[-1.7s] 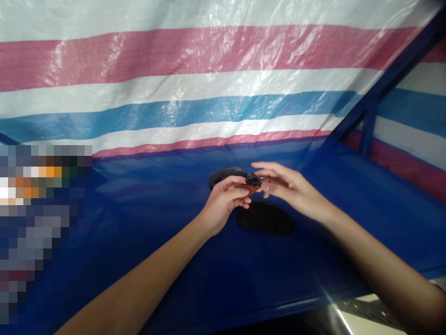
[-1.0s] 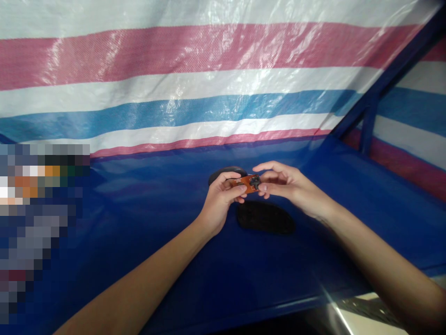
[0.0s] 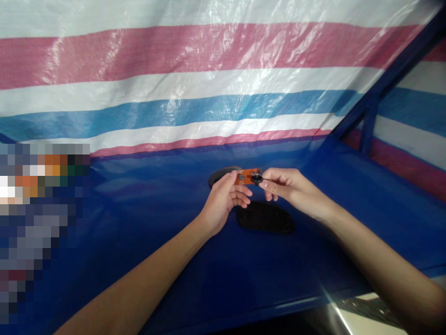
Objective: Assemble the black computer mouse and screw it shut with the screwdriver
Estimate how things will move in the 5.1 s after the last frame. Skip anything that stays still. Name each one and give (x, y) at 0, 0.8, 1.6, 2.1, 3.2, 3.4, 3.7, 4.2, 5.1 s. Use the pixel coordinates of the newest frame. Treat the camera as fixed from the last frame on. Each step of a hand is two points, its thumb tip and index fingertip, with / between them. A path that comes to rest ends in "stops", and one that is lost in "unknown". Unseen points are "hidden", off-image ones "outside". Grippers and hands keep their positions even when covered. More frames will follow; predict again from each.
orange and green circuit board with scroll wheel: (248, 177) (250, 191) (247, 182) (248, 181) (256, 179) (261, 173) (266, 179) (269, 196) (253, 186)
left hand: (238, 170)/(246, 180) (251, 186)/(247, 182) (251, 189)/(243, 176) (243, 179)/(246, 176) (257, 197)/(246, 173) (260, 206)/(251, 178) (261, 213)/(264, 215) (257, 196)/(260, 190) (254, 192)/(243, 188)
right hand: (259, 183)/(265, 192) (256, 188)/(249, 188) (263, 184)/(251, 168) (261, 182)/(253, 181) (267, 183)/(259, 173) (271, 178)/(267, 168) (276, 177)/(274, 169) (271, 186)/(266, 174) (254, 196)/(250, 181)

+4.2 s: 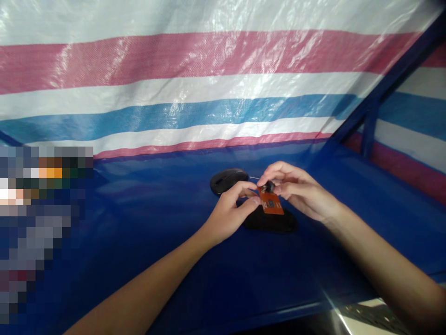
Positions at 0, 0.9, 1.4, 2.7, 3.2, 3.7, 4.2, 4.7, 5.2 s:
orange and green circuit board with scroll wheel: (270, 199) (254, 189) (266, 187) (266, 196) (264, 201) (264, 205) stops
black mouse base: (270, 220) (270, 220) (273, 219) (268, 214) (261, 211) (259, 209) stops
left hand: (259, 199)/(262, 193) (255, 195)/(245, 190) (260, 220)/(263, 218) (251, 212)/(248, 208) (249, 210)/(249, 199) (248, 209)/(252, 185) (249, 214)/(256, 191) (249, 212)/(256, 200) (247, 210)/(255, 201)
right hand: (273, 190)/(267, 177) (256, 199)/(251, 184) (266, 196)/(256, 185) (267, 203)/(255, 194) (266, 207)/(252, 199) (263, 210)/(251, 207) stops

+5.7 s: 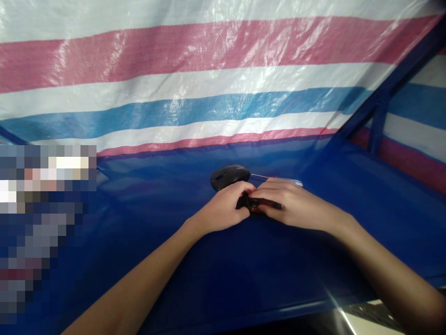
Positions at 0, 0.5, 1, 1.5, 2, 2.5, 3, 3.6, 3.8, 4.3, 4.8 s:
left hand: (246, 208)/(258, 194) (256, 211)/(259, 198) (261, 220)/(259, 195) (262, 220)/(259, 198) (264, 219)/(258, 199) (263, 220)/(258, 198) (262, 220)/(257, 199) (261, 221)/(253, 205) (261, 220)/(253, 206) (262, 220)/(257, 199) (262, 220)/(258, 200)
right hand: (261, 206)/(251, 206) (262, 204)/(253, 206) (262, 203)/(254, 205) (261, 202)/(255, 207) (264, 203)/(252, 206) (268, 201)/(255, 206) (266, 201)/(256, 207) (262, 205)/(260, 209) (260, 204)/(259, 208) (262, 202)/(259, 207) (264, 204)/(266, 211)

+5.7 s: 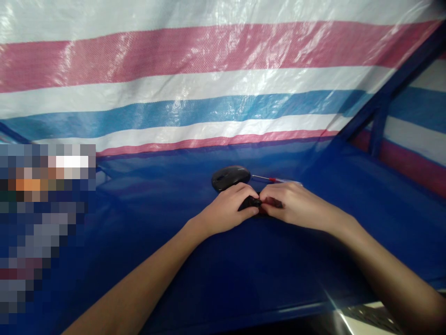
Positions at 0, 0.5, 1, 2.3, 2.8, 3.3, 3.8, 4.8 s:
black mouse base: (255, 204) (253, 203) (254, 203) (254, 202) (255, 204) (257, 206) (272, 207) (274, 209)
black mouse top shell: (231, 177) (231, 177) (231, 177) (231, 177) (231, 177) (231, 177) (231, 177) (250, 167)
left hand: (259, 209)/(261, 201) (258, 209)/(258, 200) (259, 210)/(258, 201) (259, 210)/(258, 198) (260, 212)/(259, 200) (266, 219)/(259, 201) (265, 220)/(260, 198) (252, 193)/(252, 187)
right hand: (267, 204)/(267, 209) (265, 203)/(261, 207) (265, 205)/(266, 210) (266, 204)/(265, 210) (267, 206)/(270, 212) (270, 204)/(270, 210) (247, 182)/(236, 167) (264, 182)/(259, 162)

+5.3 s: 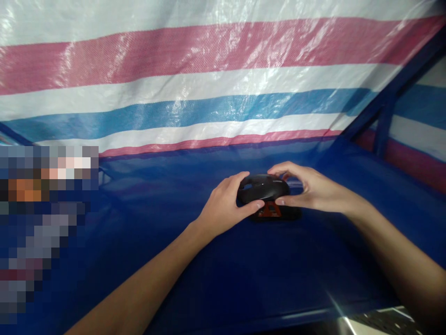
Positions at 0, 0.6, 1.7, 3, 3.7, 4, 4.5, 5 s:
black mouse top shell: (263, 188) (268, 199) stops
left hand: (260, 203)/(250, 175) (269, 218)/(261, 192) (262, 221)/(255, 196) stops
right hand: (277, 200)/(268, 176) (275, 216)/(256, 188) (276, 221)/(255, 188) stops

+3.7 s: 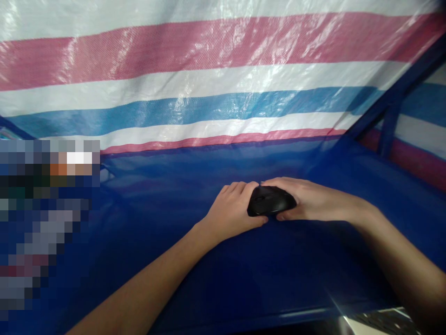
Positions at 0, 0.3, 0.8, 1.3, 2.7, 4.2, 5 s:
black mouse top shell: (271, 201) (271, 201) (271, 201) (271, 201) (271, 200) (268, 201) (262, 197)
left hand: (263, 220)/(258, 193) (264, 220)/(259, 194) (263, 220)/(258, 194) (264, 220)/(259, 193) (266, 219)/(260, 193) (264, 218)/(260, 192) (241, 179)/(253, 184)
right hand: (281, 219)/(259, 189) (280, 219)/(259, 189) (280, 218)/(259, 190) (280, 219)/(258, 189) (277, 217)/(255, 185) (273, 218)/(253, 188) (259, 212)/(248, 183)

